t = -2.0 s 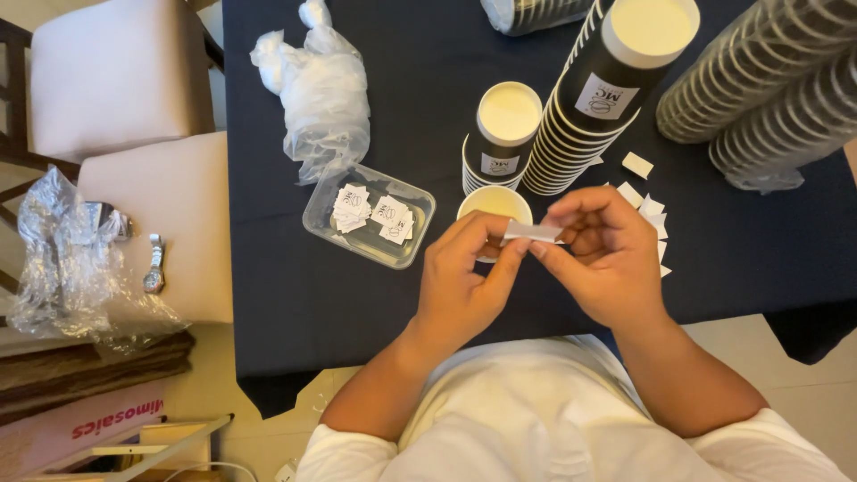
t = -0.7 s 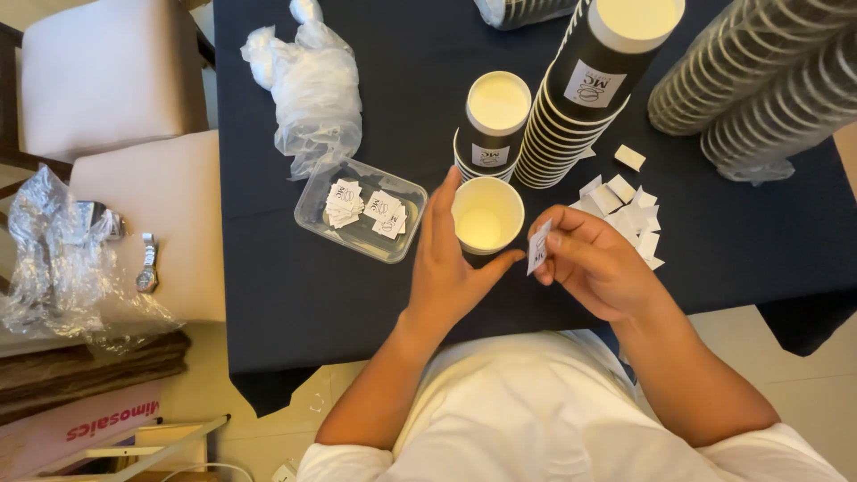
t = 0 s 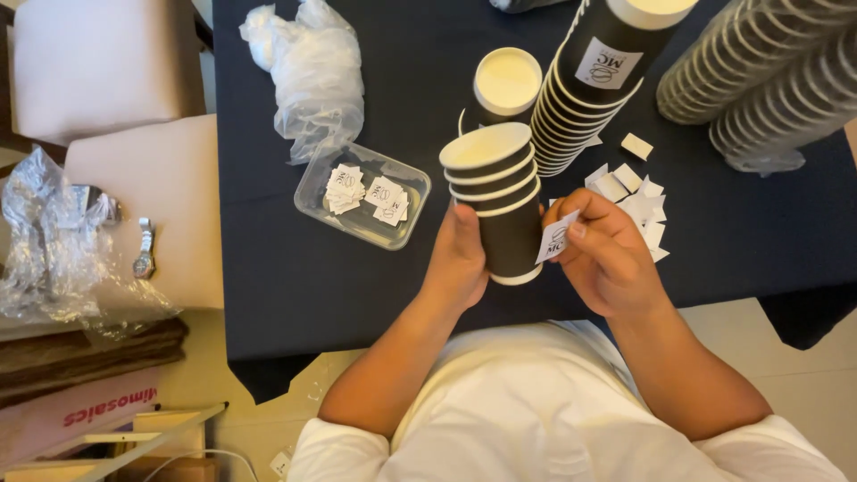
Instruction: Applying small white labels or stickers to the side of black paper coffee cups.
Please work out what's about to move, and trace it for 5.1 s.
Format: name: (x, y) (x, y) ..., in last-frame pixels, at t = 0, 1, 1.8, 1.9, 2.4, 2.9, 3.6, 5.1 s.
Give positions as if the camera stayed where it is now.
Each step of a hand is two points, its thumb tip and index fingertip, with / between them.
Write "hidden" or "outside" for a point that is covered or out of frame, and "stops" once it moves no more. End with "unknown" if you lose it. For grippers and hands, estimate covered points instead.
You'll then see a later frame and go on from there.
short stack of black paper cups: (493, 181) (516, 162) (520, 163) (520, 164) (516, 163) (529, 167) (502, 163) (498, 223)
single black paper cup: (509, 238) (517, 225) (519, 223) (519, 224) (517, 224) (526, 235) (508, 229) (496, 95)
white MC logo sticker: (556, 237) (544, 241) (541, 235) (542, 234) (534, 236) (532, 239) (517, 233) (494, 126)
left hand: (460, 201)/(501, 158) (493, 195)/(512, 178) (520, 212)/(518, 181) (529, 214)/(522, 180) (518, 213)/(522, 188) (515, 220)/(539, 192) (493, 206)/(520, 176) (514, 284)/(461, 183)
right hand: (571, 227)/(563, 228) (563, 239)/(564, 240) (553, 227)/(557, 230) (554, 227)/(557, 229) (560, 235)/(554, 232) (619, 217)/(616, 202) (505, 255)/(530, 177) (517, 127)/(490, 54)

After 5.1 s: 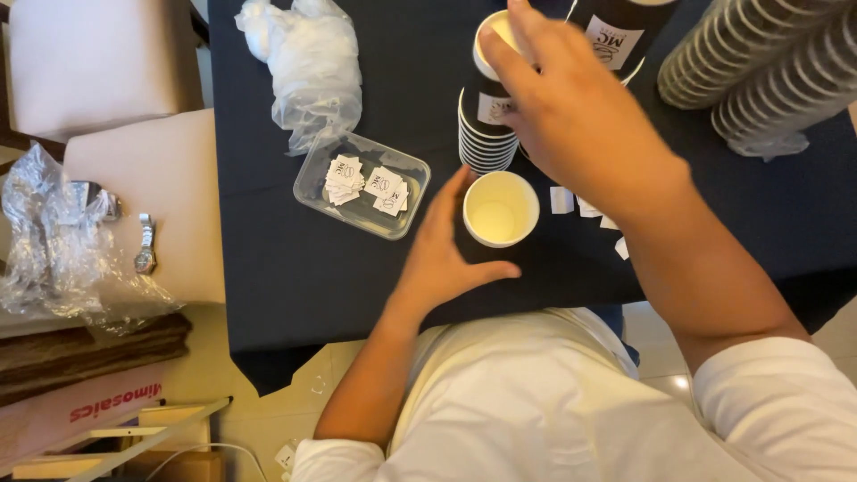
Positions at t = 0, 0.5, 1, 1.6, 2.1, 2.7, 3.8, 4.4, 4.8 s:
short stack of black paper cups: (501, 210) (501, 210) (501, 200) (507, 184) stops
white MC logo sticker: hidden hidden hidden (370, 166) (539, 194) (551, 208) (553, 217) (553, 209) (536, 213)
left hand: (517, 271)/(462, 170) (406, 205)/(401, 177) (396, 196)/(390, 170) (375, 166)/(369, 167) (543, 235)/(539, 214) (550, 237)/(554, 212) (549, 244)/(555, 221) (545, 245)/(540, 220) (531, 228)/(533, 226)
right hand: (519, 111)/(491, 35) (512, 164)/(530, 122) (487, 244)/(518, 151) (498, 233)/(560, 148) (534, 217)/(543, 209) (557, 233)/(560, 224) (557, 239)/(560, 231) (549, 232)/(555, 240) (552, 228)/(555, 235)

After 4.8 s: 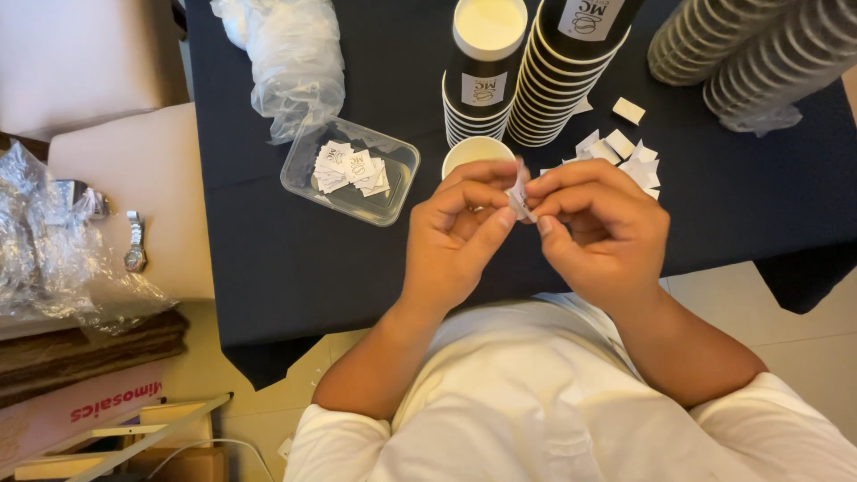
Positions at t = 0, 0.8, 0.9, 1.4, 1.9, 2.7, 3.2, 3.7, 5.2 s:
short stack of black paper cups: (477, 155) (477, 155) (477, 155) (477, 155) (477, 155) (477, 155) (477, 155) (482, 169) (504, 181)
white MC logo sticker: (520, 194) (512, 192) (514, 190) (526, 195) (526, 195) (524, 221) (545, 171) (543, 197) (561, 236)
left hand: (515, 210)/(516, 207) (542, 216)/(499, 178) (536, 202)/(495, 178) (516, 189)/(503, 175) (517, 193)/(516, 176) (514, 209)/(524, 209) (507, 213)/(434, 146) (484, 197)/(486, 156) (495, 207)/(505, 167)
right hand: (537, 209)/(540, 216) (523, 194)/(532, 191) (523, 195)/(533, 192) (535, 216)/(554, 158) (524, 202)/(557, 153) (566, 187)/(515, 177) (553, 159)/(543, 161) (551, 185)/(544, 183) (573, 223)/(567, 221)

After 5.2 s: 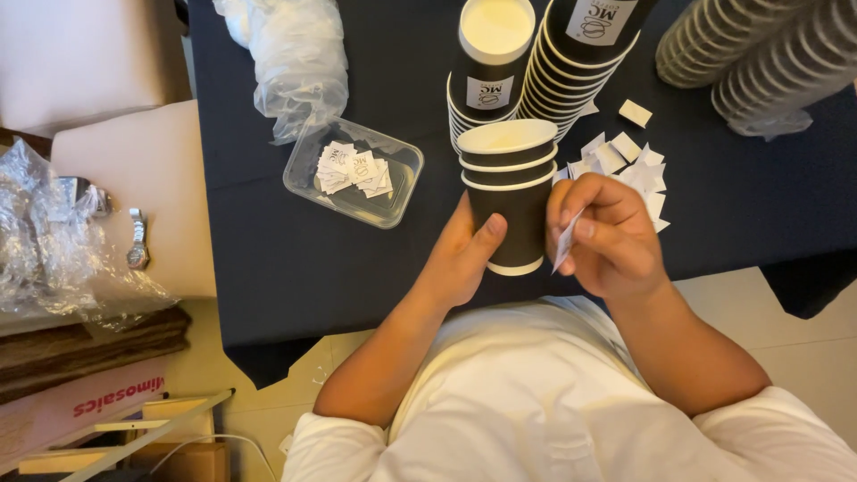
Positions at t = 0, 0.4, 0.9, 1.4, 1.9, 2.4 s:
short stack of black paper cups: (509, 194) (542, 185) (566, 191) (493, 181) (492, 175) (487, 174)
white MC logo sticker: (565, 241) (596, 258) (572, 333) (531, 208) (521, 203) (516, 203)
left hand: (498, 210)/(508, 169) (498, 201)/(514, 162) (531, 218)/(549, 182) (451, 178)/(509, 164) (496, 191)/(506, 162) (492, 202)/(499, 167)
right hand: (577, 228)/(571, 225) (600, 238)/(595, 237) (578, 326)/(564, 322) (540, 200)/(537, 196) (530, 198)/(530, 190) (522, 197)/(528, 191)

